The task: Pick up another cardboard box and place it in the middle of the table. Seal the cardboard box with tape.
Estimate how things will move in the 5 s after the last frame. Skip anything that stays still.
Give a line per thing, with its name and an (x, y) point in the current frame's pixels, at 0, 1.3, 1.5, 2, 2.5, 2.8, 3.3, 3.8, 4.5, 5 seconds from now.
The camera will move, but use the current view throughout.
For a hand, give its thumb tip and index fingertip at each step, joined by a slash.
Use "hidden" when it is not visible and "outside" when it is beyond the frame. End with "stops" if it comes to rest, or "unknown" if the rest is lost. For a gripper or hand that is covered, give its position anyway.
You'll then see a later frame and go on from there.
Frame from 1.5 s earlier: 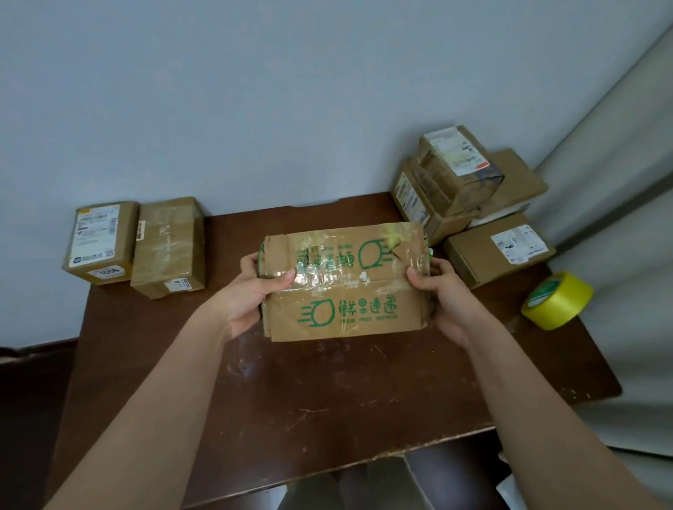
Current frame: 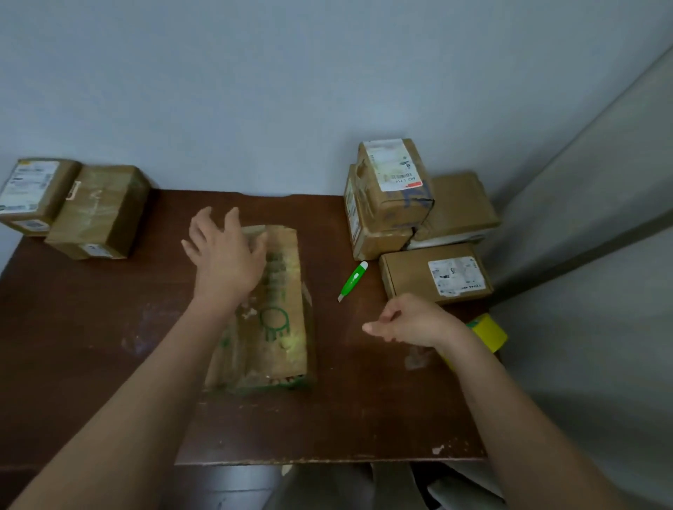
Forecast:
yellow tape roll: (484, 334) (469, 339) (476, 327) (482, 287) (451, 295) (470, 285) (426, 266) (391, 232) (386, 203) (390, 210)
left hand: (262, 232)/(233, 209) (422, 348)/(427, 343) (429, 350)/(435, 350) (450, 342)/(430, 323) (393, 321)/(394, 344) (364, 307)/(361, 324) (326, 323)/(320, 325) (241, 270)/(238, 273) (271, 245)/(240, 215) (304, 263)/(258, 223)
right hand: (360, 326)/(377, 333) (467, 357)/(462, 351) (478, 335)/(463, 334) (508, 268)/(494, 264) (473, 275)/(461, 279) (462, 276)/(467, 279) (395, 284)/(417, 254) (335, 235)/(364, 229) (306, 217)/(349, 192) (319, 223)/(353, 204)

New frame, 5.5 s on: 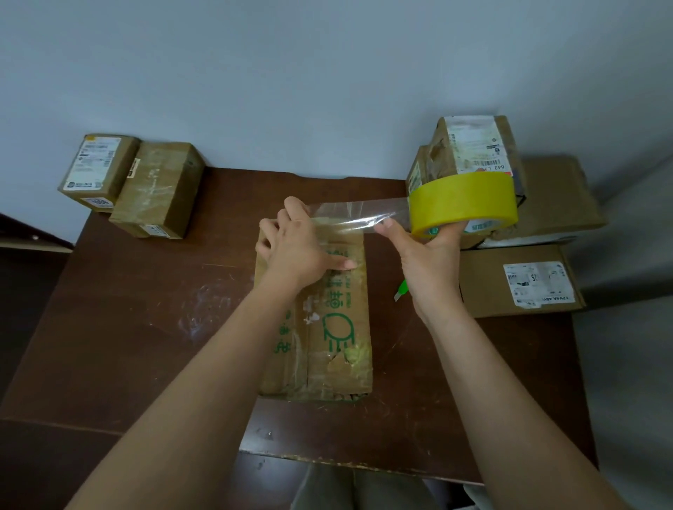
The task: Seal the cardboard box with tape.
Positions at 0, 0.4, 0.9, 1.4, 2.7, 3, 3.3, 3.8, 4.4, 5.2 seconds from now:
yellow tape roll: (463, 205) (432, 178) (405, 200) (437, 214) (447, 249) (447, 259) (436, 249) (423, 247) (422, 253) (422, 260)
left hand: (359, 256)/(311, 215) (290, 221)/(268, 190) (320, 263)/(268, 223) (346, 313)/(293, 252) (264, 233)/(276, 246) (273, 249)/(283, 259) (266, 247)/(272, 255) (257, 242)/(263, 245) (256, 250)/(267, 253) (261, 264)/(252, 270)
right hand: (383, 222)/(422, 202) (349, 201)/(392, 179) (330, 214)/(371, 195) (361, 229)/(400, 206) (390, 244)/(421, 236) (396, 253)/(435, 247) (384, 247)/(428, 239) (375, 248)/(399, 248) (373, 254)/(420, 246) (371, 257)/(427, 259)

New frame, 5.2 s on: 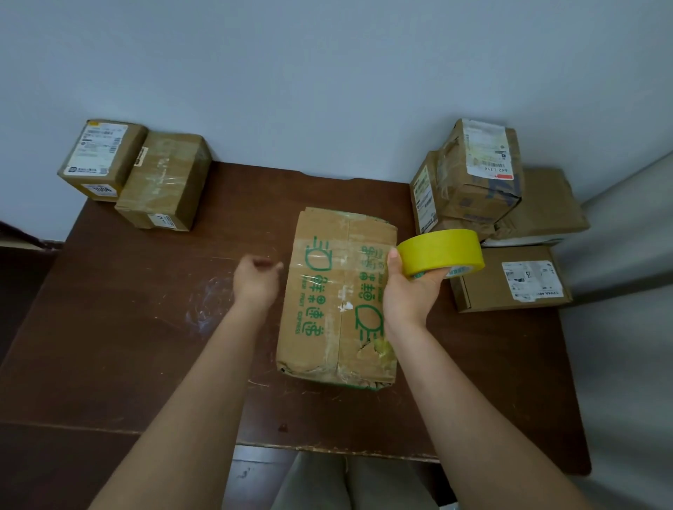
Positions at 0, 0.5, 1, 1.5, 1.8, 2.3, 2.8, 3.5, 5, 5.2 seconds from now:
cardboard box with green print: (339, 298) (337, 298) (343, 297) (339, 301) (326, 303) (317, 303) (352, 315) (334, 319) (343, 318) (351, 318)
yellow tape roll: (441, 253) (437, 257) (438, 252) (425, 265) (410, 251) (431, 259) (435, 235) (419, 239) (417, 251) (420, 253)
left hand: (283, 255)/(272, 261) (292, 204)/(279, 226) (378, 221)/(355, 216) (392, 222)/(343, 217) (365, 211)/(328, 217) (335, 206)/(304, 218) (292, 240)/(290, 252) (320, 214)/(301, 252) (305, 205)/(306, 241) (319, 211)/(308, 233)
right hand: (394, 250)/(443, 253) (392, 249)/(435, 255) (392, 247)/(406, 248) (414, 245)/(401, 262) (397, 217)/(391, 230) (400, 237)/(425, 233) (388, 234)/(432, 203) (372, 233)/(425, 205) (378, 256)/(388, 242) (378, 257)/(390, 244)

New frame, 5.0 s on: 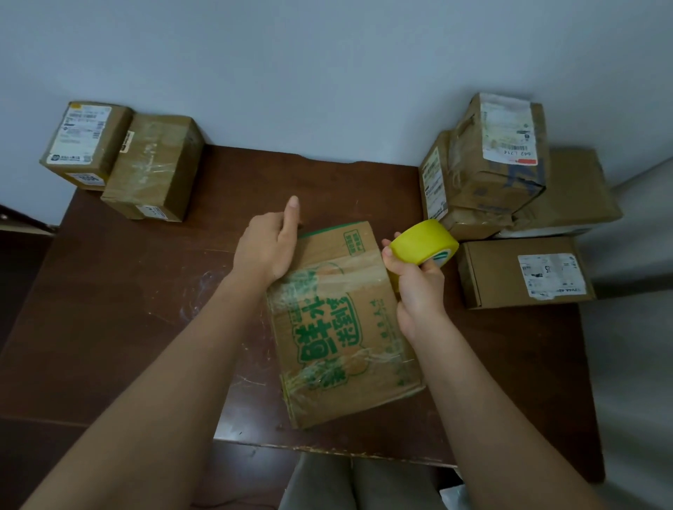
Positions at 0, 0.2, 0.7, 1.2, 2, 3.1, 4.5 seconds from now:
cardboard box with green print: (339, 322) (345, 324) (335, 323) (332, 316) (397, 340) (390, 340) (389, 359)
yellow tape roll: (423, 247) (426, 249) (424, 255) (427, 267) (425, 247) (420, 232) (466, 264)
left hand: (298, 197)/(301, 234) (311, 204)/(302, 227) (355, 226)/(333, 232) (391, 230)/(362, 231) (341, 236)/(363, 237) (325, 281)/(332, 258) (355, 250)/(366, 270)
right hand: (379, 252)/(391, 236) (379, 253)/(393, 239) (379, 254)/(392, 249) (388, 257)/(399, 249) (370, 233)/(350, 246) (364, 260)/(389, 200) (423, 262)/(439, 235)

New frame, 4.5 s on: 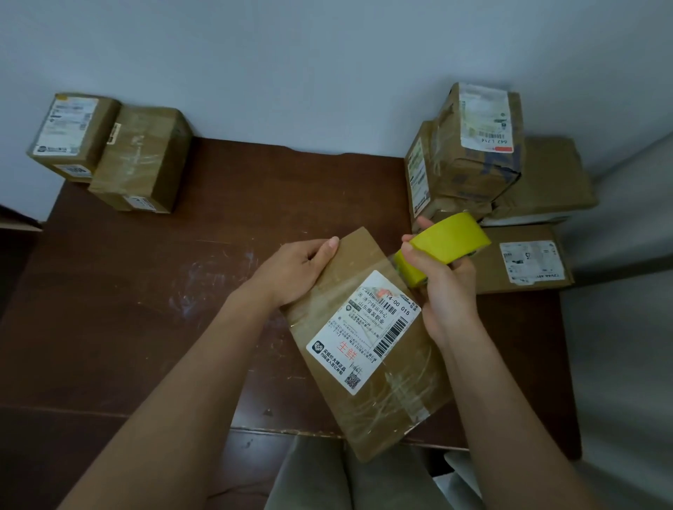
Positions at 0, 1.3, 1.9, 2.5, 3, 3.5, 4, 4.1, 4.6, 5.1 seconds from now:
cardboard box with green print: (370, 341) (372, 350) (356, 359) (324, 367) (312, 371) (308, 371) (350, 349) (343, 356) (341, 364) (341, 365)
yellow tape roll: (443, 247) (443, 264) (444, 273) (413, 287) (407, 294) (421, 298) (443, 269) (429, 273) (416, 277) (443, 268)
left hand: (337, 236)/(348, 255) (362, 257)/(333, 250) (394, 242)/(369, 247) (334, 259)/(340, 250) (313, 266)/(324, 251) (289, 269)/(300, 257) (280, 277)/(293, 269) (279, 273)/(289, 273) (322, 256)/(308, 285) (322, 256)/(311, 283)
right hand: (401, 246)/(417, 219) (397, 271)/(402, 258) (402, 276)/(402, 268) (381, 273)/(416, 235) (396, 274)/(417, 247) (401, 274)/(429, 259) (402, 259)/(447, 219) (380, 273)/(425, 228) (383, 264)/(429, 221) (399, 263)/(451, 226)

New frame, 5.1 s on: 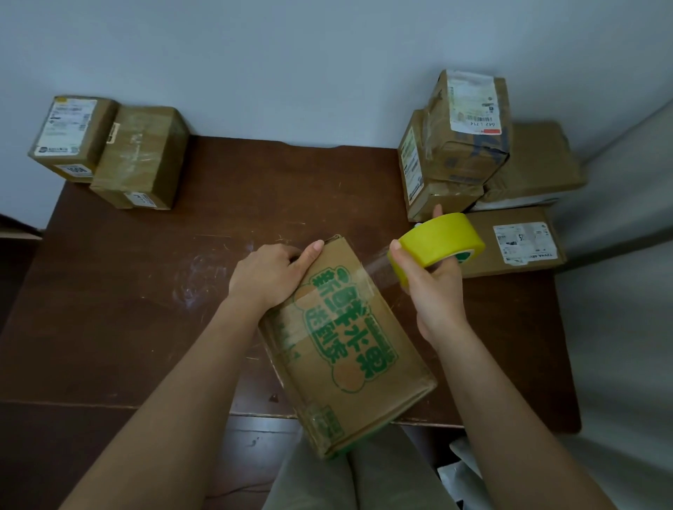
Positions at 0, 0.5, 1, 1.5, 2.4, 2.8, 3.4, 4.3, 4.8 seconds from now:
cardboard box with green print: (343, 345) (344, 345) (344, 345) (338, 347) (333, 331) (356, 300) (366, 311) (358, 326) (356, 323)
yellow tape roll: (437, 246) (431, 255) (412, 252) (412, 259) (418, 252) (407, 215) (312, 250) (405, 205) (398, 227)
left hand: (321, 239)/(311, 269) (321, 241)/(302, 277) (292, 221)/(302, 229) (339, 251)/(311, 241) (355, 220)/(354, 214) (312, 204)/(323, 196) (279, 256)/(282, 271) (288, 243)/(297, 251) (298, 235)/(303, 250)
right hand: (395, 242)/(444, 206) (388, 254)/(416, 225) (369, 264)/(392, 226) (369, 268)/(378, 257) (411, 233)/(429, 207) (375, 202)/(401, 154) (258, 277)/(288, 210) (348, 225)/(389, 170) (353, 220)/(393, 178)

